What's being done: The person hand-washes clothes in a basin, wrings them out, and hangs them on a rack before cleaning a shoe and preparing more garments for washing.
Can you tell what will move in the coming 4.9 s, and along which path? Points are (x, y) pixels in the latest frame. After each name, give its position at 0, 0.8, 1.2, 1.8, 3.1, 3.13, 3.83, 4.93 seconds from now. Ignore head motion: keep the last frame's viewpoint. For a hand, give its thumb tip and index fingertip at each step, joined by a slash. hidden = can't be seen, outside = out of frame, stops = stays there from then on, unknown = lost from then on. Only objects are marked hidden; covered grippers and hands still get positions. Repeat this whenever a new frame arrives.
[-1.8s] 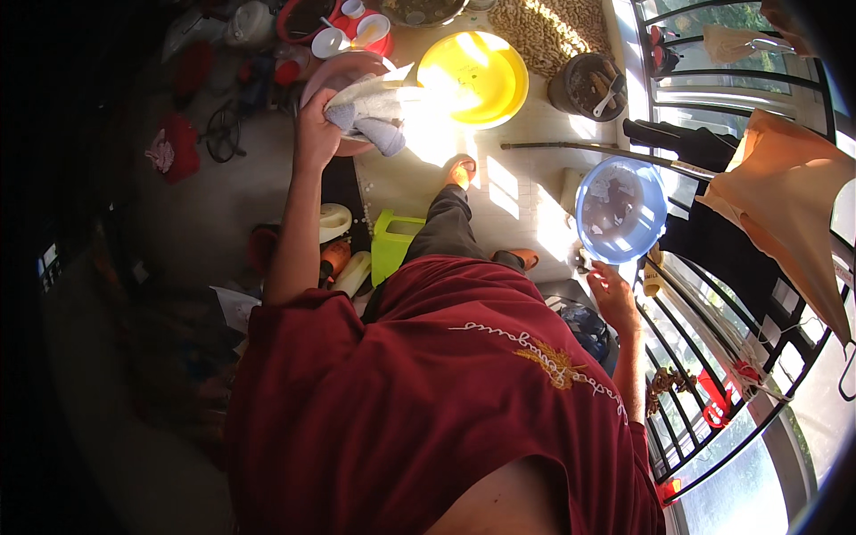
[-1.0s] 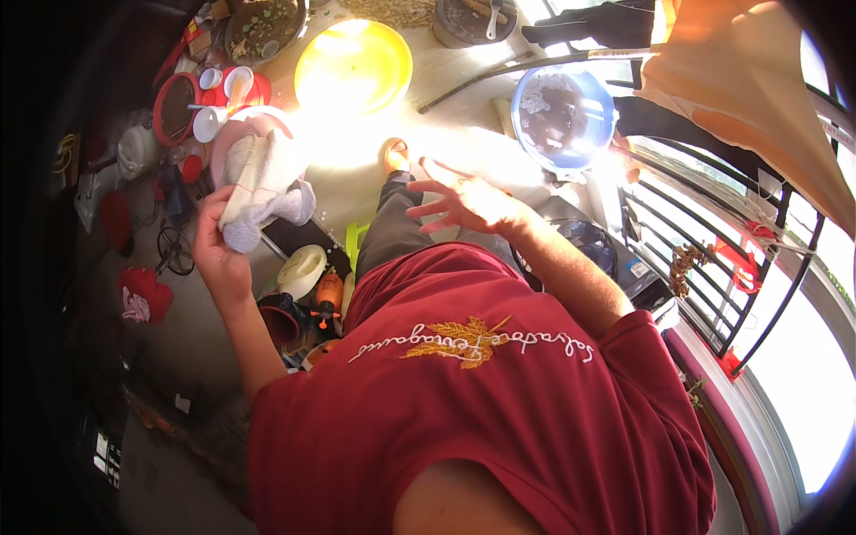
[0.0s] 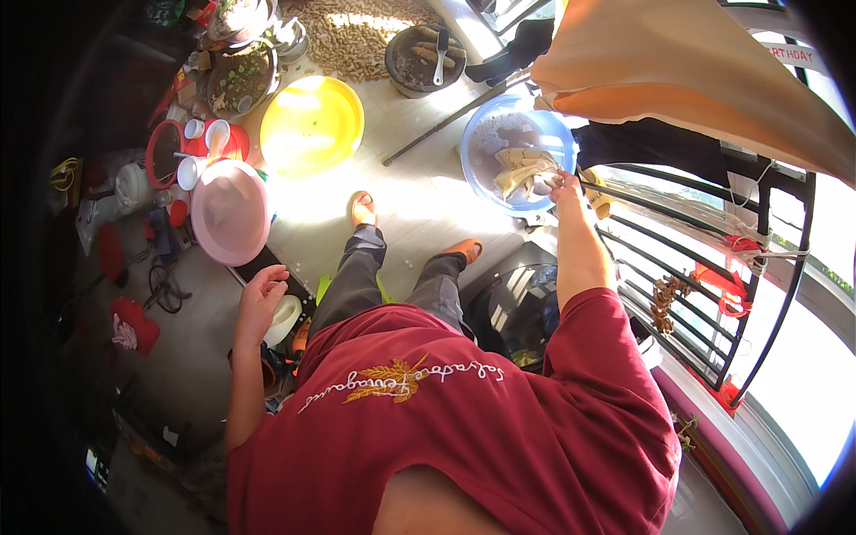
bundle of grey and cream cloths: (526, 173) (513, 155) stops
left hand: (282, 286)/(283, 269) (375, 236)/(381, 226) (442, 227)/(450, 218) (523, 265)/(519, 256) (656, 243)/(663, 238) stops
right hand: (557, 170)/(554, 171) (511, 289)/(506, 287) (527, 283)/(522, 280) (592, 244)/(590, 240) (630, 280)/(629, 282) (630, 279)/(629, 281) (632, 265)/(631, 267) (636, 255)/(635, 258)

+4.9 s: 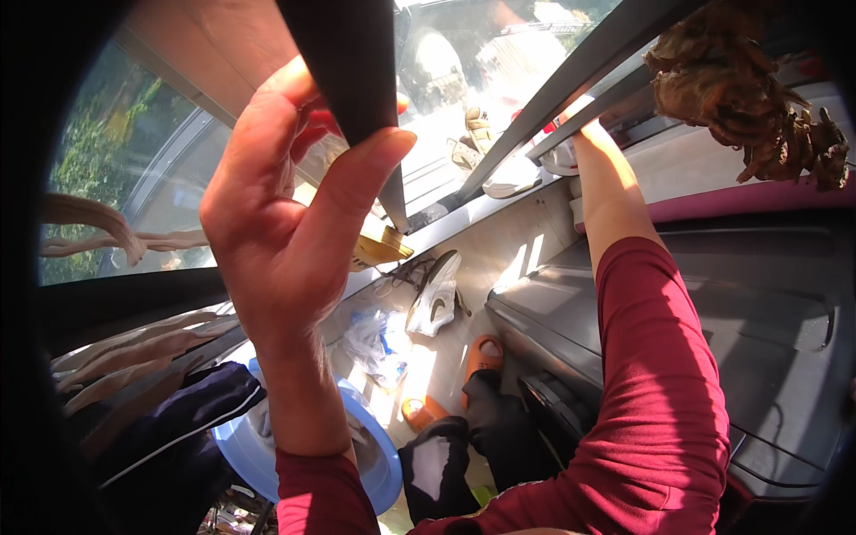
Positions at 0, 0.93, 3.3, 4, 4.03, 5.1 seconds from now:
white sneaker with dark insole: (435, 294) (435, 294) (444, 334) (456, 406) (456, 406) (446, 422)
left hand: (394, 143)/(362, 61) (374, 149)/(342, 70) unknown
right hand: (527, 81)/(534, 83) (519, 74)/(528, 77) (457, 366)/(462, 359) (478, 429)/(479, 425) (481, 430)/(481, 425) (500, 464)/(494, 450)

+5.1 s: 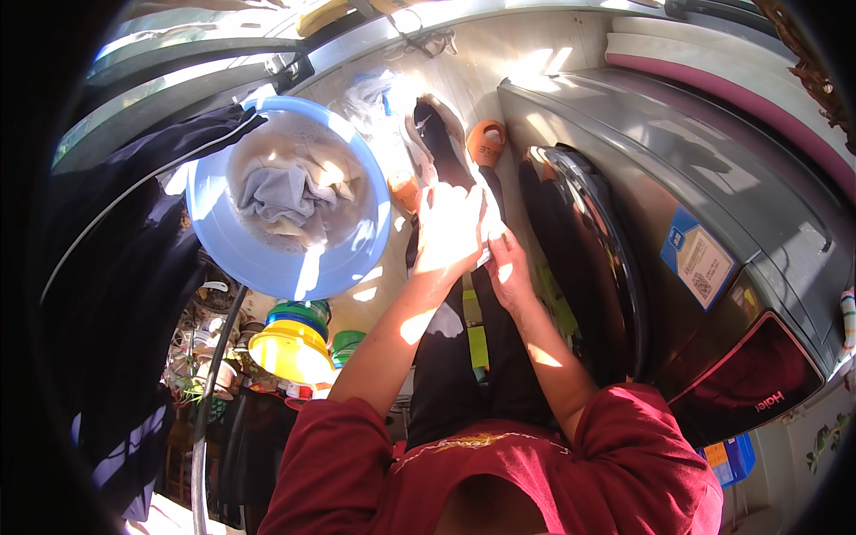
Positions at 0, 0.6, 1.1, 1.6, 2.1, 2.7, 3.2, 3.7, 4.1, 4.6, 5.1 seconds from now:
white sneaker with dark insole: (449, 171) (453, 174) (456, 187) (459, 185) (463, 178) (520, 64) outside outside stops
left hand: (479, 216)/(478, 191) (478, 223)/(480, 197) (449, 170)/(400, 125) (423, 177)/(406, 122) (440, 174)/(415, 118) (432, 173)/(420, 150) (420, 197)/(419, 187) (415, 199)/(415, 189) (429, 196)/(432, 184) (433, 214)/(433, 201) (440, 256)/(436, 241)
right hand: (494, 233)/(487, 219) (491, 239)/(489, 225) (486, 244)/(484, 229) (492, 240)/(482, 234) (489, 237)/(480, 227) (522, 130)/(517, 126) outside outside outside (467, 195)/(457, 199) (451, 236)/(441, 238)

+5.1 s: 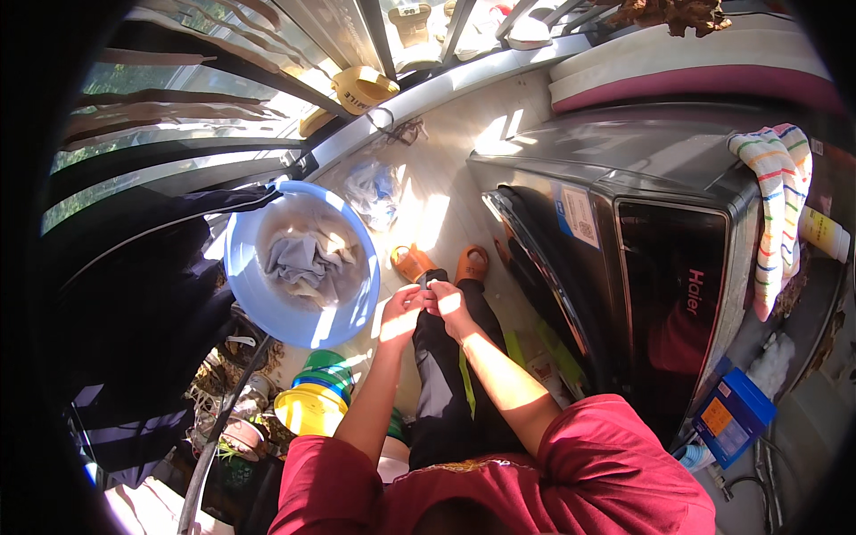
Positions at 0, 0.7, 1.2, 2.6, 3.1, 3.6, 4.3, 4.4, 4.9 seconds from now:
left hand: (422, 297)/(420, 288) (416, 348)/(413, 331) (404, 373)/(409, 365) (397, 385)/(397, 375) (388, 401)/(388, 390) (389, 422)/(387, 413) (380, 448)/(378, 443) (384, 444)/(383, 439) (373, 452)/(373, 448)
right hand: (434, 283)/(427, 287) (448, 295)/(446, 315) (438, 340)/(449, 303) (461, 344)/(459, 345) (448, 349)/(455, 361) (430, 360)/(438, 369) (418, 339)/(417, 323) (437, 327)/(435, 310) (466, 360)/(466, 342)

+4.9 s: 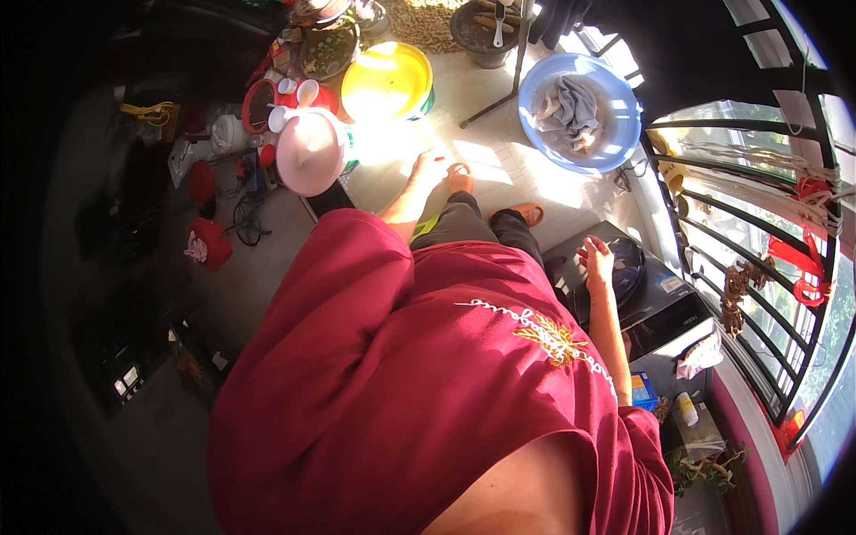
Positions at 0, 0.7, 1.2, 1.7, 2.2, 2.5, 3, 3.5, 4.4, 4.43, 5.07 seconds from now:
left hand: (450, 159)/(450, 159) (371, 153)/(372, 150) (399, 135)/(402, 133) (413, 140)/(416, 138) (436, 150)/(439, 148) (447, 159)/(448, 158) (453, 163)/(454, 160) (477, 170)/(477, 169) (488, 152)/(488, 151) (487, 149)/(488, 148) (465, 123)/(466, 124)
right hand: (587, 239)/(587, 237) (522, 192)/(527, 191) (524, 196)/(530, 197) (531, 203)/(534, 205) (543, 218)/(545, 219) (563, 217)/(563, 220) (560, 214)/(559, 217) (569, 222)/(567, 223) (568, 221)/(566, 222) (566, 219)/(564, 221) (596, 204)/(599, 199)

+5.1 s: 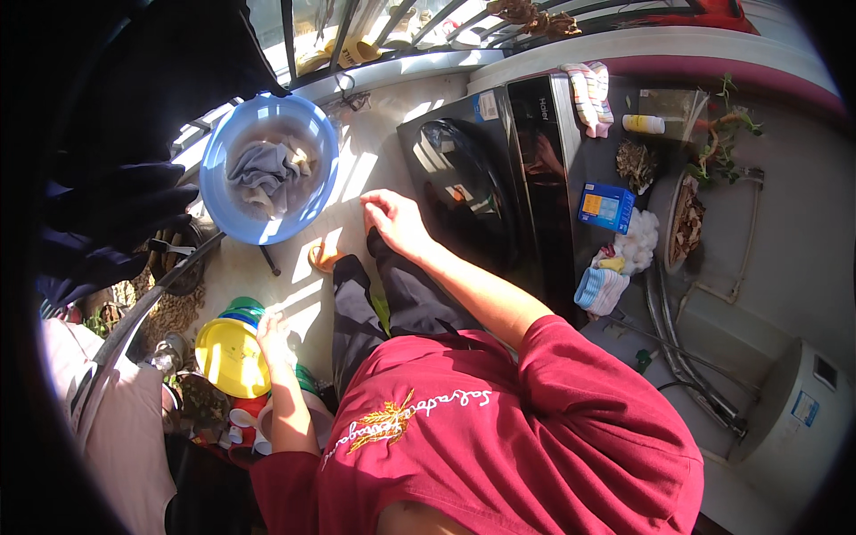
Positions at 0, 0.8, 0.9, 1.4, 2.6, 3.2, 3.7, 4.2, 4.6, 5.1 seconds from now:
pink striped cloth: (590, 98) (611, 89) (633, 86) (542, 91) (338, 229) (308, 236) (277, 201) stops
left hand: (272, 316)/(272, 310) (277, 306)/(277, 299) (278, 302)/(278, 295) (326, 216)/(331, 210) (292, 246)/(311, 249) (275, 265)/(265, 258) (278, 343)/(277, 336) (264, 340)/(263, 333) (266, 340)/(265, 332) (265, 348)/(264, 341)
right hand: (369, 210)/(364, 202) (635, 87)/(633, 86) (658, 98)/(649, 87) (589, 89)/(551, 74) (347, 202)/(341, 188) (328, 218)/(322, 218) (383, 209)/(382, 211) (329, 244)/(328, 248) (357, 235)/(357, 240) (350, 234)/(351, 240)

